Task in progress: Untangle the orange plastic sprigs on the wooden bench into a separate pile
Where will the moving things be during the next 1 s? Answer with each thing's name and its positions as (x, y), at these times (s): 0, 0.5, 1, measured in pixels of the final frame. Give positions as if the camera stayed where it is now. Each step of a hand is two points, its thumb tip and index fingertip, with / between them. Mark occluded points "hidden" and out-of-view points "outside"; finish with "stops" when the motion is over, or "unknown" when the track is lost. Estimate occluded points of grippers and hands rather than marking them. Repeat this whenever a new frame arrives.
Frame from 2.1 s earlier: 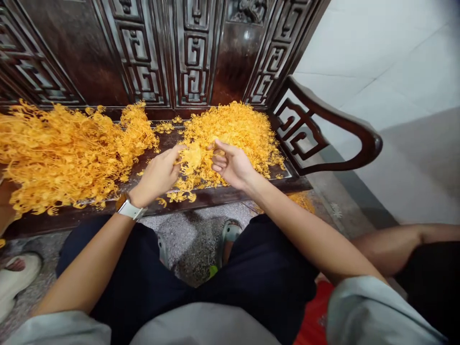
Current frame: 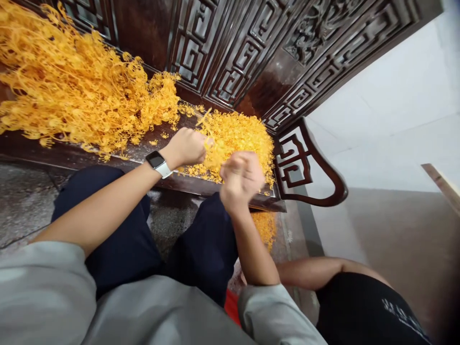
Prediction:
orange plastic sprig bunch: (211, 146) (189, 109) (225, 164)
left hand: (196, 144)/(196, 146) (189, 128)/(187, 134) (220, 156)/(212, 160)

